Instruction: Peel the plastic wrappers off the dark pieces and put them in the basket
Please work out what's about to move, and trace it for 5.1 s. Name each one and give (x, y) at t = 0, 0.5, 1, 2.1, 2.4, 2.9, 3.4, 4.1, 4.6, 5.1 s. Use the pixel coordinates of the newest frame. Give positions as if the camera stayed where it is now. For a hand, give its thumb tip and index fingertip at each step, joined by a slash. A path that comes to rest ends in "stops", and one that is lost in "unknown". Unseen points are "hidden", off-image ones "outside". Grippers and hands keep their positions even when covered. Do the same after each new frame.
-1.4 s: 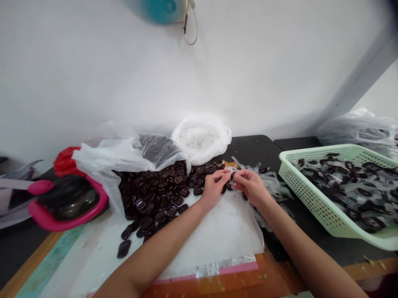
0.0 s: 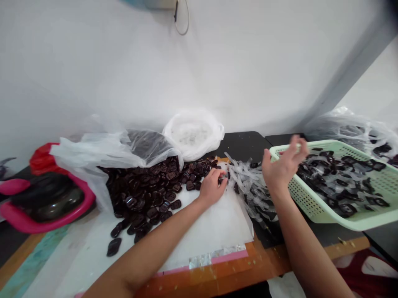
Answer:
dark plastic piece: hidden hidden hidden (214, 180) (215, 181) (213, 179) (217, 180) (219, 172) (220, 175) (219, 178)
translucent plastic strip: hidden hidden (234, 165) (242, 158) (243, 160) (256, 158) (227, 169) stops
left hand: (226, 179)/(227, 175) (225, 182)/(224, 175) (227, 185)/(221, 177) (220, 175)/(221, 171) (223, 173)/(223, 171) (219, 169)/(217, 173) (221, 171)/(219, 175) (220, 169)/(221, 165) (220, 168)/(223, 178) (221, 170)/(226, 170)

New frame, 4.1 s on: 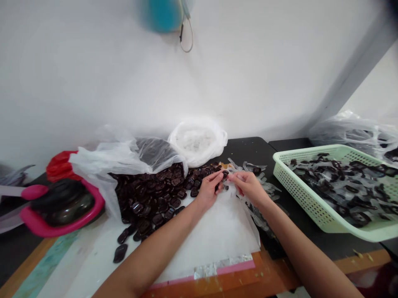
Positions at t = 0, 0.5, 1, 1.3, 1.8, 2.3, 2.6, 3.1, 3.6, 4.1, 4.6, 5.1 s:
left hand: (224, 175)/(225, 171) (224, 174)/(227, 184) (225, 175)/(230, 175) (222, 174)/(225, 175) stops
right hand: (231, 175)/(231, 184) (229, 175)/(230, 179) (228, 178)/(230, 180) (229, 179)/(229, 179) (228, 182)/(227, 181) (229, 181)/(227, 179) (230, 182)/(224, 176) (232, 178)/(229, 171) (231, 178)/(231, 173) (231, 178)/(231, 176) (233, 179)/(231, 173) (232, 178)/(231, 178)

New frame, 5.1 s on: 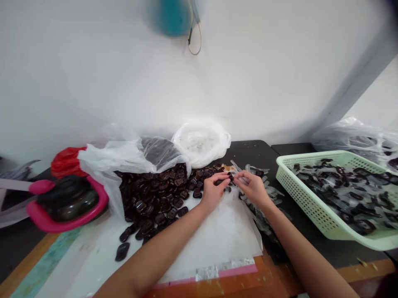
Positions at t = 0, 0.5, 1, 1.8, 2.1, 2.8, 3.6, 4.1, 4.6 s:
left hand: (230, 181)/(230, 178) (228, 180)/(227, 179) (226, 183)/(228, 184) (226, 182)/(228, 183) (226, 184)/(227, 185) (227, 181)/(228, 182) (226, 182)/(228, 180) (226, 174)/(226, 177) (230, 175)/(228, 183)
right hand: (235, 180)/(235, 180) (234, 182)/(233, 182) (234, 183)/(231, 182) (232, 182)/(229, 176) (232, 185)/(227, 177) (232, 182)/(231, 176) stops

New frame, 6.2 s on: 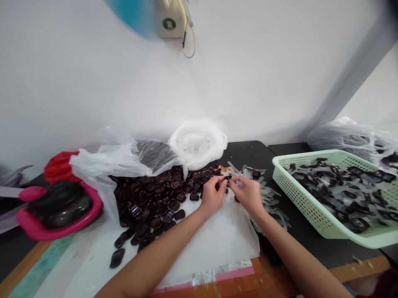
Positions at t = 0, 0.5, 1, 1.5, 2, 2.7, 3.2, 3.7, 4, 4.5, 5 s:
left hand: (226, 182)/(228, 181) (228, 183)/(229, 182) (228, 185)/(230, 183) (228, 184)/(230, 182) (222, 177)/(224, 183) (226, 180)/(227, 184) (229, 184)/(228, 187) (232, 189)/(235, 179) (230, 186)/(232, 176) (234, 188)/(237, 179) (230, 183)/(229, 179)

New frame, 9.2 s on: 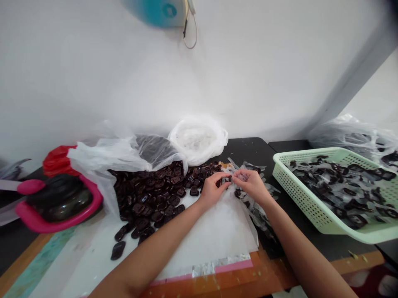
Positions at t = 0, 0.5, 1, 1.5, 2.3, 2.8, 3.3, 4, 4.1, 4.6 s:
dark plastic piece: (226, 179) (226, 178) (226, 178) (227, 176) (228, 176) (230, 171) (231, 172) (230, 176) stops

